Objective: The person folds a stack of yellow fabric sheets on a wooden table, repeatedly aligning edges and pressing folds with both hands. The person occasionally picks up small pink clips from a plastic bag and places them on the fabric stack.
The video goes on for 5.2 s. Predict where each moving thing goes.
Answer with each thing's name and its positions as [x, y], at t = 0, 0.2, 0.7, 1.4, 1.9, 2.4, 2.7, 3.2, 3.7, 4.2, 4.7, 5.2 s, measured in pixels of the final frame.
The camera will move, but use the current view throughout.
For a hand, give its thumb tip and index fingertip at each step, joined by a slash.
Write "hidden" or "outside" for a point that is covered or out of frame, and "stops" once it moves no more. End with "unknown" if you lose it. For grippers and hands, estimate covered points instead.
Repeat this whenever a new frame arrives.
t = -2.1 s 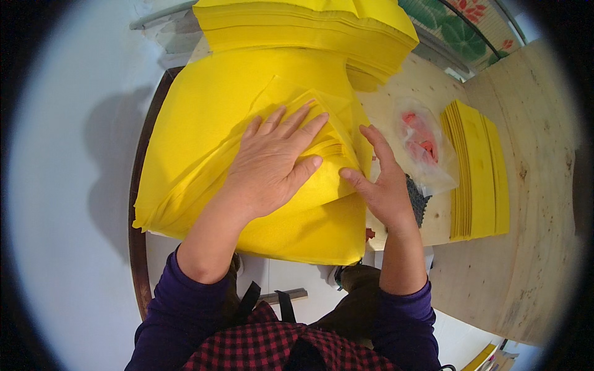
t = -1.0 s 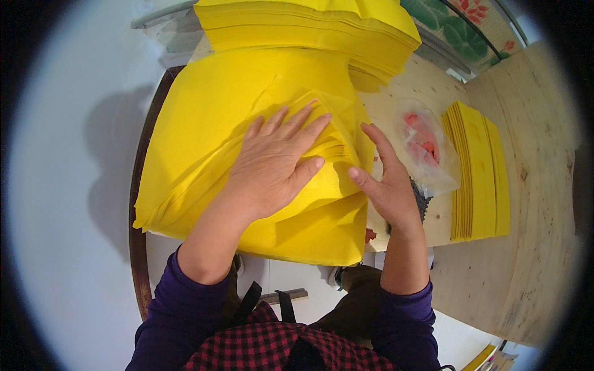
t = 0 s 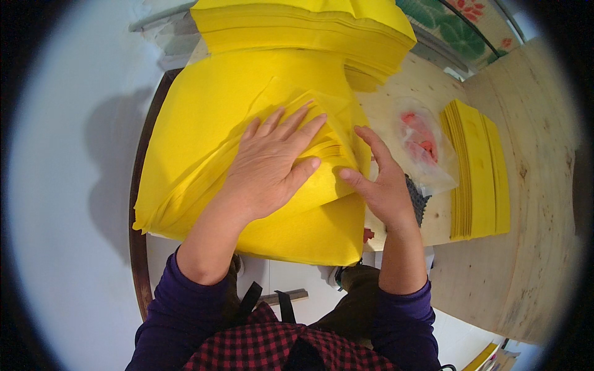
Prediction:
stack of yellow fabric sheets: [278, 169] [277, 168] [279, 166] [300, 173] [317, 171] [322, 171] [320, 170] [317, 168] [322, 169] [318, 171] stops
left hand: [315, 160]/[317, 115] [317, 161]/[317, 115] [317, 160]/[314, 113] [285, 146]/[291, 106] [275, 142]/[278, 104] [292, 145]/[286, 105] [287, 149]/[284, 107] unknown
right hand: [340, 173]/[360, 131] [334, 174]/[355, 131] [337, 173]/[360, 132] [343, 280]/[353, 251] [330, 294]/[342, 247] [326, 296]/[343, 247] [329, 292]/[340, 244] [329, 290]/[339, 239] [346, 274]/[345, 249] [365, 232]/[366, 225] [361, 232]/[362, 226] [357, 229]/[357, 222]

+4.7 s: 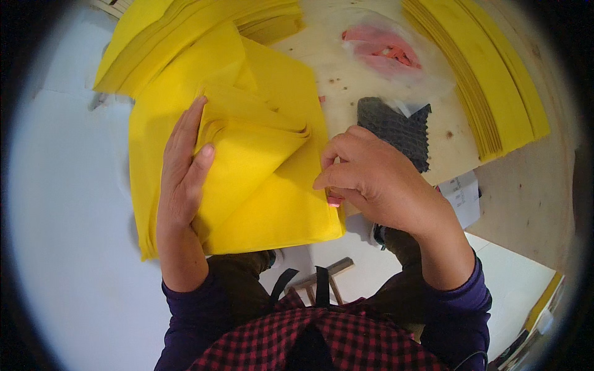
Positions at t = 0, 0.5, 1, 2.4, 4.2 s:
stack of yellow fabric sheets: [243, 154] [244, 154] [244, 154] [237, 157] [210, 160]
right hand: [337, 195]/[328, 189] [332, 192]/[325, 186] [331, 195]/[326, 186] [301, 198]/[294, 187] [270, 153]/[275, 82]

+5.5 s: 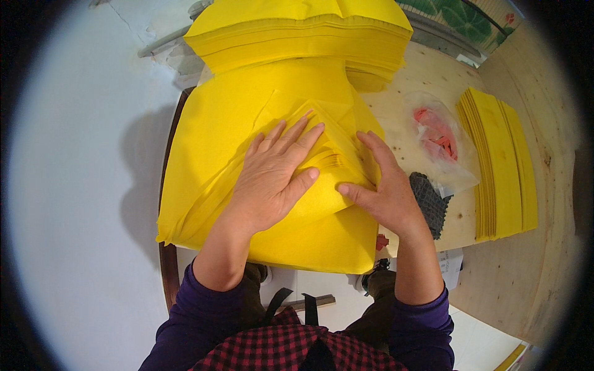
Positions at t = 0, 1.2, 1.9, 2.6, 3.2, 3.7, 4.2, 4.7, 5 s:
right hand: [343, 188]/[362, 137] [410, 208]/[422, 207] [372, 187]/[385, 179] [363, 204]/[379, 155] [354, 198]/[373, 148] [372, 209]/[386, 163] [408, 185]/[410, 185] [454, 149]/[453, 145] [443, 145]/[440, 137]

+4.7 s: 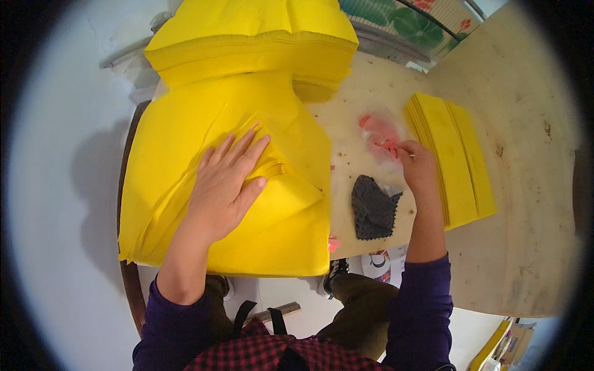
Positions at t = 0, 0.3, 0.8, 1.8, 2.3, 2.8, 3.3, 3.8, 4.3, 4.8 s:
small pink strip: hidden hidden hidden [404, 124] [408, 130] [346, 225] [317, 239] stops
right hand: [400, 150]/[399, 147] [390, 148]/[387, 141] [381, 141]/[375, 135] [401, 128]/[403, 126] [404, 137]/[403, 134] [352, 223]/[349, 218] [323, 237]/[326, 235] [330, 241]/[323, 238] [332, 243]/[324, 237] [336, 243]/[330, 232]

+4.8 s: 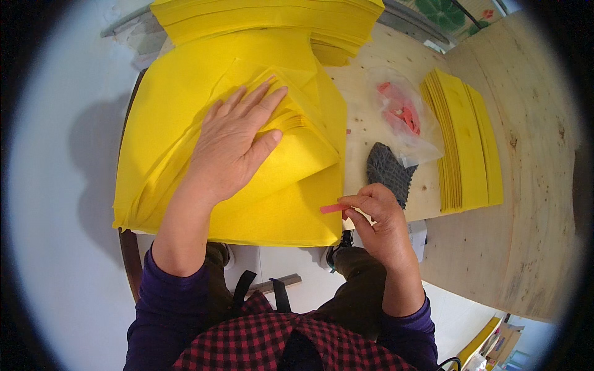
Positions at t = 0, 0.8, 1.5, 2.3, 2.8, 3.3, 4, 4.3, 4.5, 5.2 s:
right hand: [349, 212]/[343, 199] [344, 224]/[338, 210] [386, 155]/[395, 159] [371, 156]/[371, 154] [307, 149]/[330, 114] [318, 152]/[335, 103] [311, 154]/[336, 95] [310, 162]/[332, 98] [314, 175]/[331, 101] [312, 163]/[334, 97]

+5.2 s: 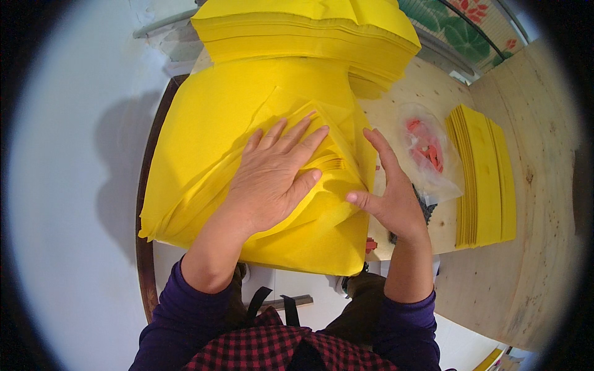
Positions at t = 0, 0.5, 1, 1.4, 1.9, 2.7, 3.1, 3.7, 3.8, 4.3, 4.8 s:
right hand: [343, 200]/[368, 135] [336, 198]/[358, 139] [337, 189]/[360, 139] [341, 195]/[362, 136] [347, 200]/[365, 138] [341, 192]/[362, 134] [341, 201]/[359, 138] [341, 197]/[360, 136] [342, 202]/[358, 138] [335, 182]/[362, 134] [349, 188]/[368, 141]

